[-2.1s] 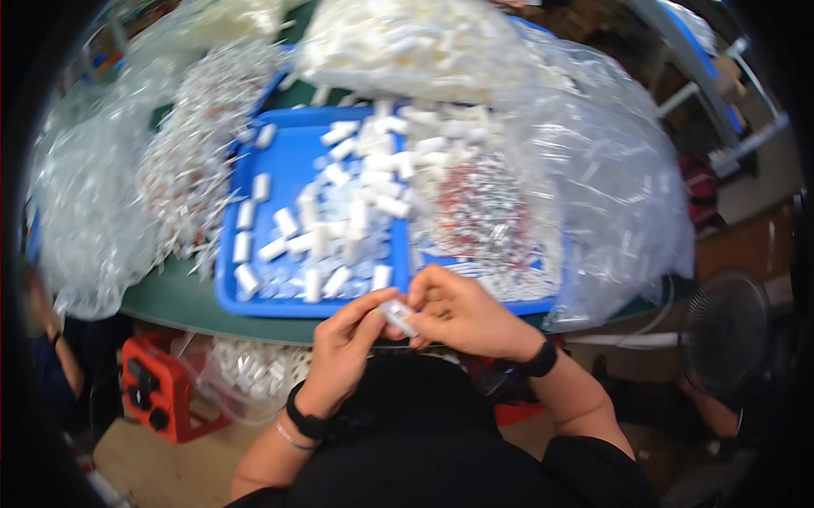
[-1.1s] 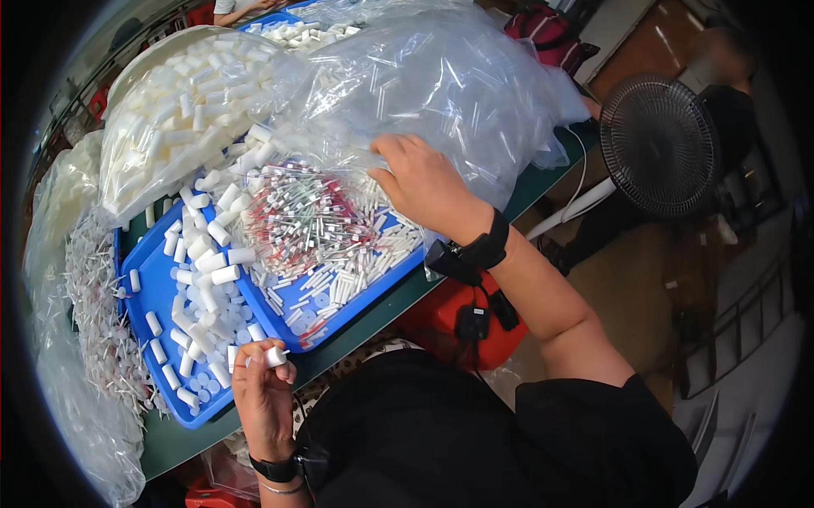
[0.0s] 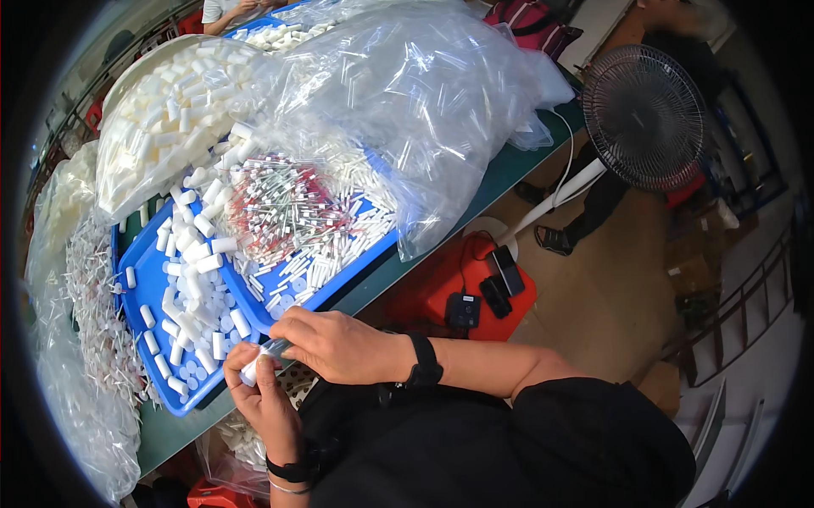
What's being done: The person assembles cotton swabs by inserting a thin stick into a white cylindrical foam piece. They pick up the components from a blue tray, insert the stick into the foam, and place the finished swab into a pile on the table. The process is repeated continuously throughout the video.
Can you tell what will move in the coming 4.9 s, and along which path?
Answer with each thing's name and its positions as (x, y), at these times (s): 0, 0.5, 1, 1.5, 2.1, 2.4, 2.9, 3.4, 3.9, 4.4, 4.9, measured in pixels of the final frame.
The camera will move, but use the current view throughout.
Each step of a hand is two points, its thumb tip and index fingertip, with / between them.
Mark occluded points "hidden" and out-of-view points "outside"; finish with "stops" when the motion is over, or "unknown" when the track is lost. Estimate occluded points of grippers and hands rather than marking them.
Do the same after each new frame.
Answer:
white foam cylinder with stick and cap: (256, 367) (275, 383) (273, 393) (263, 377) (264, 369) (274, 367) (264, 350) (266, 363) (259, 381) (270, 399) (260, 373)
left hand: (262, 361)/(252, 352) (245, 372)/(264, 338) (253, 383)/(260, 349) (245, 357)/(250, 329) (241, 364)/(255, 331) (247, 363)/(264, 325) (240, 339)/(258, 310) (225, 364)/(247, 325) (237, 372)/(249, 335) (248, 384)/(261, 350) (230, 359)/(238, 332)
right hand: (292, 359)/(279, 337) (286, 388)/(270, 369) (275, 397)/(267, 390) (277, 397)/(261, 387) (272, 390)/(261, 372) (274, 383)/(265, 370) (268, 363)/(257, 350) (265, 373)/(258, 355) (272, 387)/(255, 375) (281, 403)/(269, 392) (259, 394)/(253, 379)

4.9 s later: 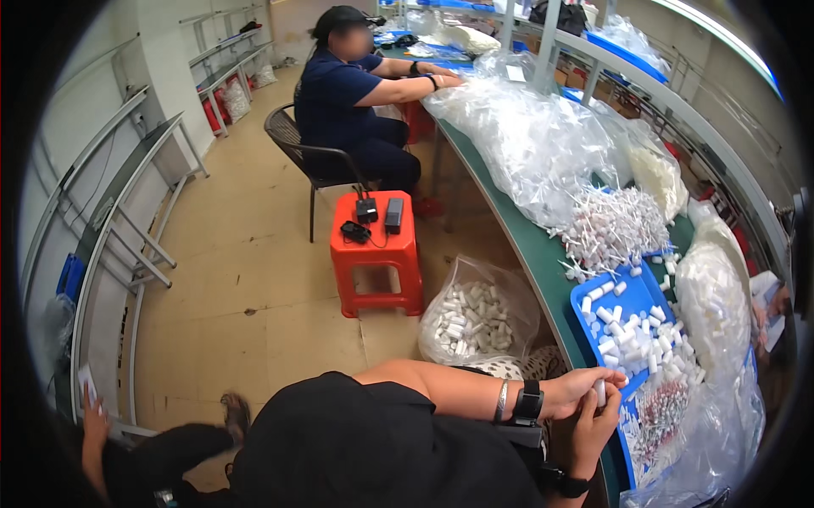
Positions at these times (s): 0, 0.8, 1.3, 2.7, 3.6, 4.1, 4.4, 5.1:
white foam cylinder with stick and cap: (600, 392) (610, 384) (615, 378) hidden hidden hidden hidden hidden
left hand: (614, 372)/(625, 383) (628, 372)/(638, 387) (625, 363)/(635, 374) (506, 288)/(500, 275) (623, 375)/(626, 373) (617, 367)/(623, 361) (616, 376)/(626, 369) (631, 367)/(633, 373)
right hand: (599, 392)/(601, 387) (624, 388)/(606, 390) (606, 381)/(622, 364) (725, 393)/(717, 371) unknown

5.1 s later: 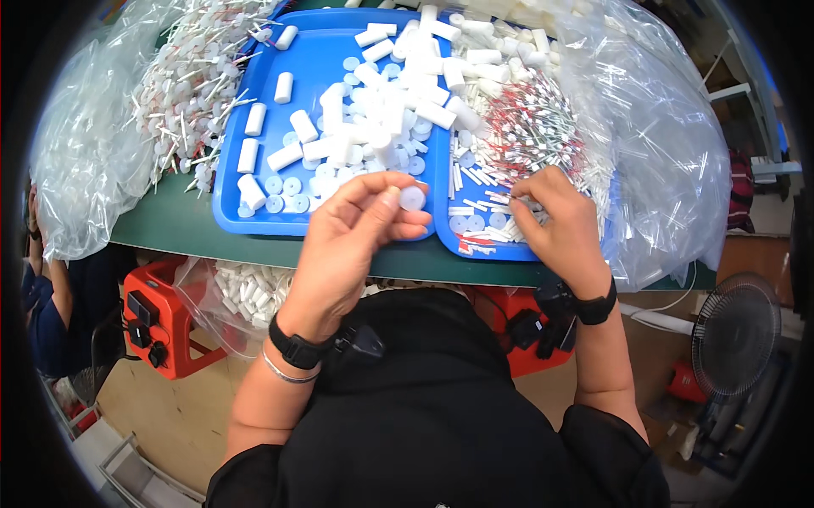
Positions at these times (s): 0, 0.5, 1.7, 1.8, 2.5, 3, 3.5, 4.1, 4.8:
translucent round cap: (412, 198) (443, 214) (460, 224) (461, 221) (407, 200) (408, 194) (401, 192) (407, 191) (417, 194)
thin stick with wires: hidden (493, 227) (479, 232) (484, 233) (443, 220) (442, 208) (435, 203) (439, 203) (450, 206)
small white sleeve: hidden hidden hidden hidden hidden hidden hidden (480, 193) (475, 210)
left hand: (392, 190)/(409, 180) (422, 199)/(450, 196) (450, 220)/(478, 223) (447, 216)/(474, 217) (392, 195)/(418, 185) (389, 187)/(414, 180) (383, 182)/(408, 177) (389, 182)/(412, 177) (404, 189)/(420, 181)
right hand: (522, 201)/(524, 197) (509, 233)/(509, 225) (477, 239)/(479, 235) (476, 238)/(482, 232) (482, 195)/(479, 191) (485, 199)/(485, 196) (494, 206)/(496, 207) (488, 204)/(486, 191) (486, 214)/(485, 205)

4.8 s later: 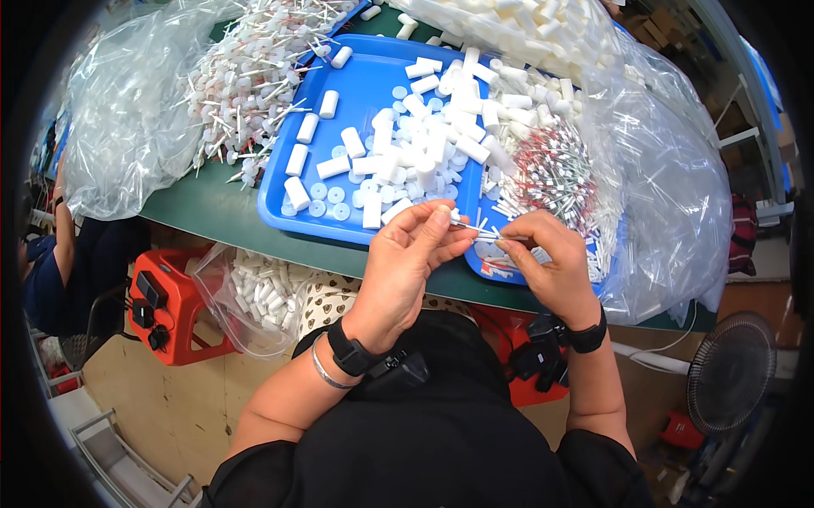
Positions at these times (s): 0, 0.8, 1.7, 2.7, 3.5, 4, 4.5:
translucent round cap: (450, 216) (462, 235) hidden (463, 277) (440, 257) (425, 269) (429, 273)
white foam cylinder: hidden hidden (469, 222) (475, 294) (465, 266) (449, 267) (447, 276)
clear plastic tube: hidden hidden hidden hidden hidden (481, 267) (454, 278)
left hand: (441, 209)/(453, 205) (455, 229)/(474, 229) (445, 221)/(461, 218) (476, 295)/(478, 248) (467, 247)/(479, 260) (456, 266)/(460, 254) (433, 253)/(469, 226)
right hand: (508, 240)/(508, 231) (471, 253)/(478, 248) (479, 223)/(471, 212) (492, 301)/(489, 287) (595, 243)/(603, 224) (473, 288)/(481, 265) (441, 288)/(445, 260)

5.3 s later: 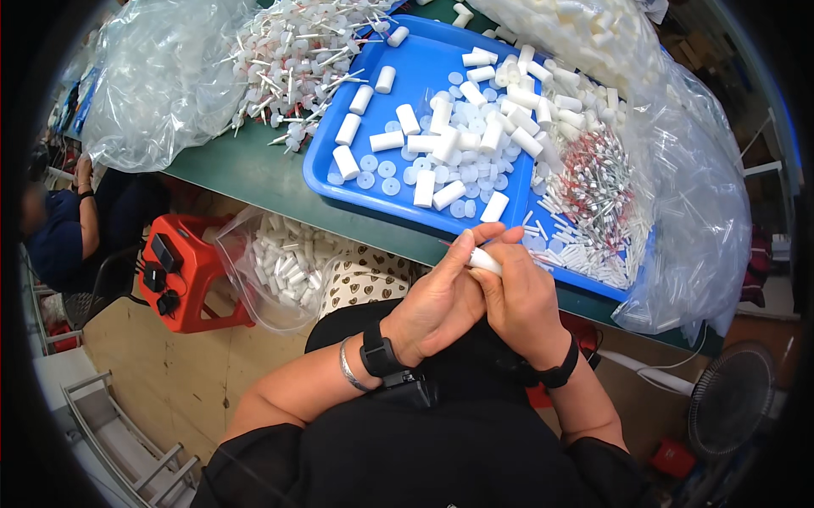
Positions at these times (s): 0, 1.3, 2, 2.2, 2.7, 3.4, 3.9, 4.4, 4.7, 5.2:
white foam cylinder: (486, 262) (386, 278) hidden hidden hidden hidden hidden hidden hidden hidden
clear plastic tube: (491, 265) (389, 282) hidden hidden hidden hidden hidden hidden hidden hidden
translucent round cap: hidden hidden hidden hidden (498, 216) (488, 240) (493, 241) stops
thin stick with wires: hidden hidden hidden (611, 231) (591, 231) (553, 228) (545, 260) (522, 257) (518, 252) (522, 263)
left hand: (463, 227)/(503, 223) (356, 221)/(381, 256) (465, 215)/(473, 198) (469, 210)/(472, 203) (499, 214)/(503, 208) (474, 220)/(495, 234) (480, 224)/(497, 235) (489, 238)/(506, 240) (487, 236)/(513, 240) (482, 234)/(507, 234)
right hand: (477, 271)/(489, 247) (444, 285)/(449, 264) (596, 243)/(599, 238) (604, 239)/(604, 227) (585, 235)/(572, 229) (544, 231)/(535, 224) (525, 262)/(528, 250) (519, 259)/(518, 254) (514, 254)/(508, 252) (512, 258)/(511, 248)

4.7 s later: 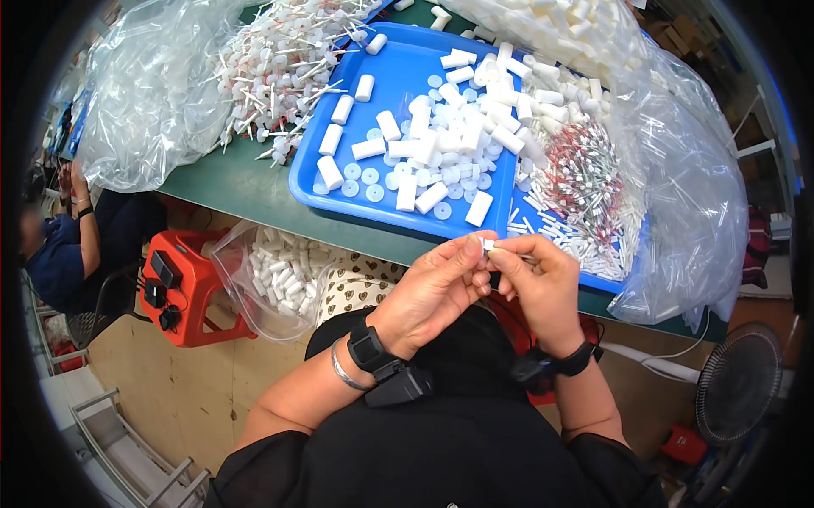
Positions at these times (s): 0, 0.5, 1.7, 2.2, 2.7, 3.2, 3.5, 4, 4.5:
translucent round cap: (483, 244) (482, 244) (460, 224) (481, 245) (473, 240) (464, 238) (456, 236) (441, 226) (458, 228)
thin stick with wires: (504, 250) (508, 261) (492, 237) (492, 254) (480, 248) (484, 254) (478, 258) (469, 244) (485, 248)
small white sleeve: hidden hidden (520, 245) (497, 259) (491, 257) (485, 255) (478, 258) (469, 244) (485, 248)
white foam cylinder: (478, 208) (478, 208) (478, 208) (478, 208) (478, 208) (478, 208) (469, 213) (462, 204) (490, 233)
left hand: (471, 236)/(499, 239) (466, 234)/(493, 233) (450, 217)/(466, 213) (474, 239)/(488, 241) (465, 234)/(480, 237) (453, 229)/(469, 235) (443, 227)/(465, 231) (427, 221)/(452, 215) (443, 222)/(470, 220)
right hand: (499, 252)/(494, 250) (497, 256)/(496, 246) (524, 250)/(525, 243) (490, 262)/(490, 258) (480, 260)/(479, 261) (487, 235)/(484, 233) (497, 211)/(490, 206) (477, 210)/(481, 200) (489, 246)/(495, 230)

